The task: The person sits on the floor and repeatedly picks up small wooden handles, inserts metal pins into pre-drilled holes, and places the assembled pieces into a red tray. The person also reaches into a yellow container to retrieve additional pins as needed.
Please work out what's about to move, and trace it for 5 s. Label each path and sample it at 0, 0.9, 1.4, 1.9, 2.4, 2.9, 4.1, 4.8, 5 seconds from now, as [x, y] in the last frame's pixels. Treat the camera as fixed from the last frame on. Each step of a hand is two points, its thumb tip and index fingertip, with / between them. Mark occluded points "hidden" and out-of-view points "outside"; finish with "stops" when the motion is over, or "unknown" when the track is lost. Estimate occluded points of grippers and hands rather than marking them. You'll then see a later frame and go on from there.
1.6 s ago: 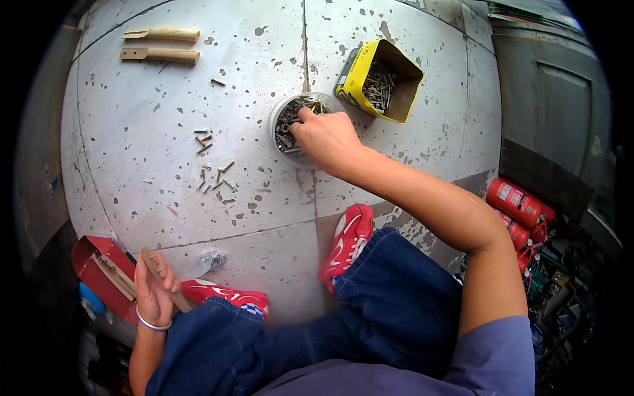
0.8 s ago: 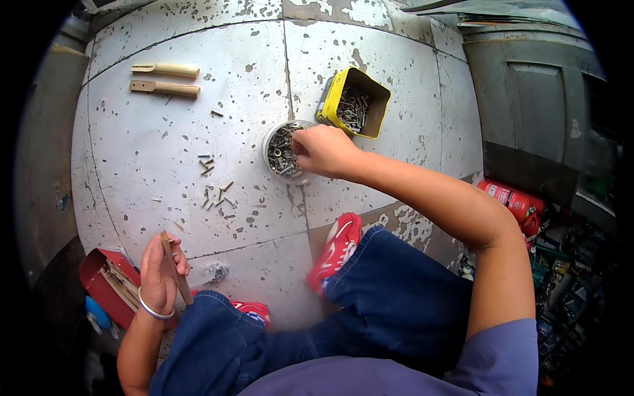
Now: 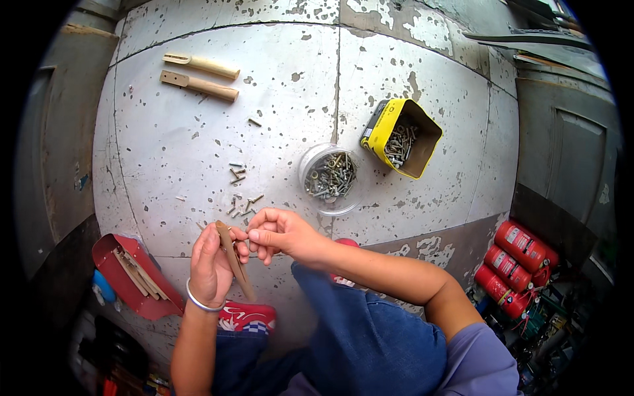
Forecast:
brown wooden handle: [235, 261] [262, 263] [248, 261] [252, 260] [254, 259] [263, 258] [275, 264] stops
small silver bolt: [244, 240] [269, 234] [260, 229] [266, 228] [266, 225] [325, 194] hidden hidden hidden
left hand: [209, 227]/[232, 231] [241, 220]/[260, 227] [223, 220]/[246, 225] [227, 217]/[251, 224] [229, 215]/[252, 223] [237, 220]/[261, 224] [250, 227]/[271, 229] stops
right hand: [253, 234]/[252, 234] [279, 229]/[275, 227] [267, 230]/[262, 224] [271, 227]/[265, 224] [273, 224]/[270, 220] [338, 194]/[336, 184] [285, 223]/[279, 211] [283, 231]/[275, 218] [279, 232]/[274, 220]

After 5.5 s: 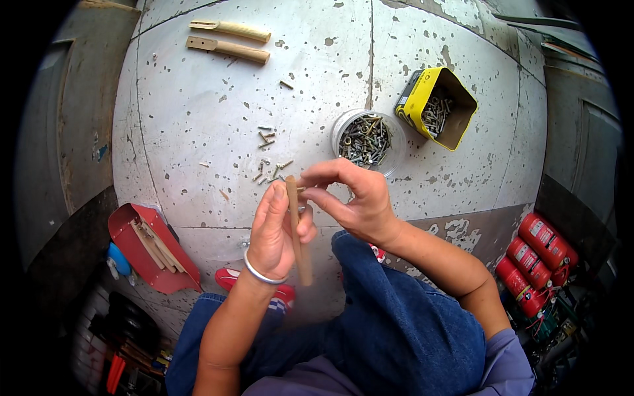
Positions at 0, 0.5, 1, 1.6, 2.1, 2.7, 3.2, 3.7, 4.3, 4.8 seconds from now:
right hand: [309, 194]/[309, 175] [308, 193]/[311, 176] [308, 190]/[309, 177] [311, 189]/[306, 178] [311, 190]/[307, 179] [309, 193]/[309, 182] [309, 195]/[308, 186] stops

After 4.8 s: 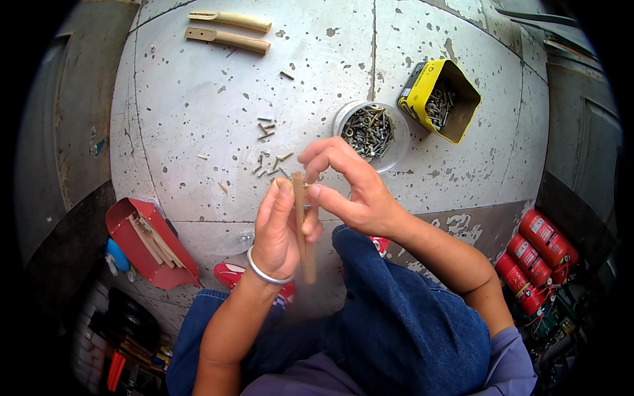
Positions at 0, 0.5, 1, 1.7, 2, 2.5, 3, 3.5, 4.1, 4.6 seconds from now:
brown wooden handle: [302, 228] [303, 228] [303, 228] [304, 230] [284, 235] [163, 239] [163, 239] hidden hidden hidden
brown wooden handle: [228, 40] [228, 40] [228, 40] [228, 40] [228, 40] [228, 40] [228, 40] [217, 56] [199, 153] [245, 178]
left hand: [281, 182]/[299, 189] [283, 181]/[300, 186] [282, 182]/[298, 190] [283, 182]/[299, 194] [274, 193]/[280, 202] [155, 235]/[149, 233] [216, 162]/[213, 155] [238, 62]/[234, 54] [217, 160]/[205, 137] [242, 172]/[247, 157]
right hand: [313, 187]/[313, 181] [315, 186]/[315, 181] [315, 189]/[316, 184] [315, 187]/[312, 182] [321, 185]/[323, 180] [303, 201]/[301, 185] [302, 194]/[299, 183] [363, 115]/[364, 105] [343, 65]/[347, 46] [292, 84]/[293, 79]

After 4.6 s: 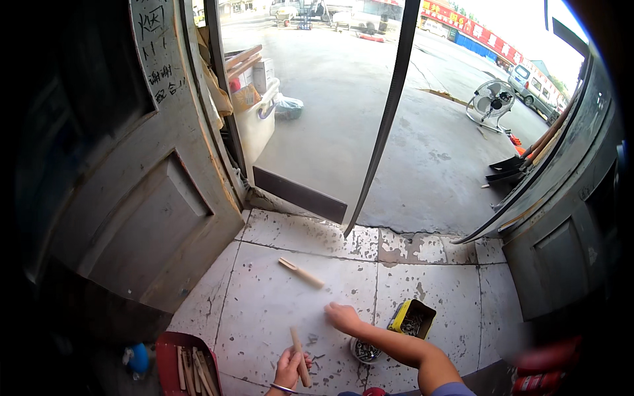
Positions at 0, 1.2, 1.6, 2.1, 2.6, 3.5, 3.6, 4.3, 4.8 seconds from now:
brown wooden handle: [300, 356] [287, 370] [291, 373] [302, 373] stops
left hand: [298, 353]/[300, 347] [285, 365]/[285, 353] [290, 366]/[286, 355] [305, 366]/[302, 355] [301, 366]/[302, 359] [301, 368]/[297, 357] [303, 368]/[299, 357] [285, 356]/[307, 356] [285, 354]/[299, 357]
right hand: [329, 314]/[330, 311] [311, 367]/[310, 364] [309, 362]/[309, 358] [308, 366]/[308, 363] [316, 356]/[318, 354] [312, 363]/[312, 360] [312, 361]/[312, 359] [317, 359]/[319, 357] [325, 355]/[326, 354]

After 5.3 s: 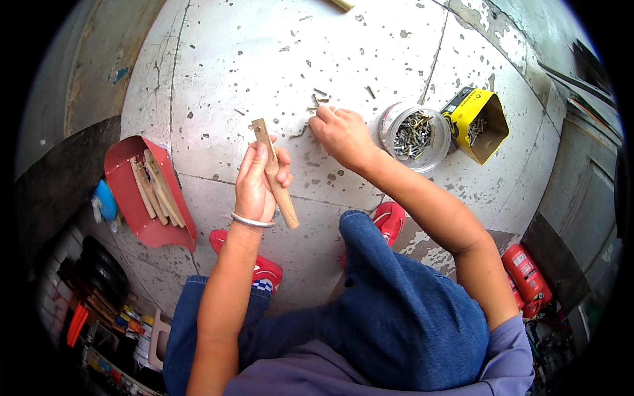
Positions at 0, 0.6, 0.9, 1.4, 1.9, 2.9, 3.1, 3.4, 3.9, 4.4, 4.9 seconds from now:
brown wooden handle: [274, 174] [283, 179] [288, 180] [297, 184] [301, 186] [305, 185] [304, 185] [305, 184] [326, 184] [344, 174] [342, 171]
small silver bolt: hidden [292, 143] [292, 150] [304, 136] [308, 137] [311, 135] [310, 135] [312, 135] [337, 139] [356, 129] [353, 124]
left hand: [260, 145]/[275, 136] [260, 150]/[277, 135] [272, 153]/[287, 136] [283, 155]/[295, 127] [289, 156]/[301, 129] [291, 153]/[304, 127] [291, 153]/[303, 127] [293, 153]/[306, 128] [317, 151]/[330, 129] [340, 142]/[352, 121] [336, 137]/[352, 125]
right hand: [324, 132]/[322, 129] [299, 147]/[295, 147] [300, 149]/[292, 152] [307, 151]/[306, 155] [311, 156]/[311, 158] [348, 125]/[314, 150] [351, 123]/[316, 151] [348, 129]/[317, 159] [382, 136]/[341, 149] [436, 140]/[431, 129] [413, 148]/[413, 146]

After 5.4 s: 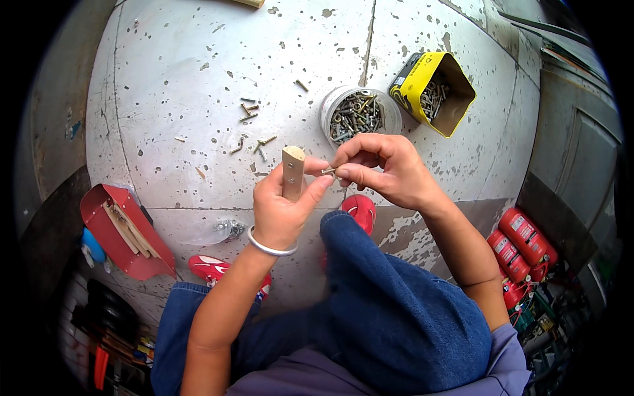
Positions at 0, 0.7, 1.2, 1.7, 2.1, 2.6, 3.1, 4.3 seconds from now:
brown wooden handle: [292, 180] [279, 191] [244, 212] [237, 204] [243, 205] [260, 213] [263, 220] [253, 197]
small brass bolt: [329, 171] [313, 174] [268, 192] [273, 167] [276, 149] [277, 145] [277, 145] hidden
left hand: [324, 181]/[317, 166] [303, 176]/[303, 175] [262, 187]/[262, 193] [251, 182]/[253, 185] [258, 184]/[263, 189] [268, 190]/[277, 200] [243, 178]/[266, 220] [254, 179]/[250, 159]
right hand: [341, 168]/[340, 166] [324, 182]/[330, 176] [289, 199]/[283, 197] [285, 192]/[288, 189] [288, 165]/[287, 153] [286, 199]/[286, 193] [281, 182]/[280, 178] [287, 150]/[288, 147]

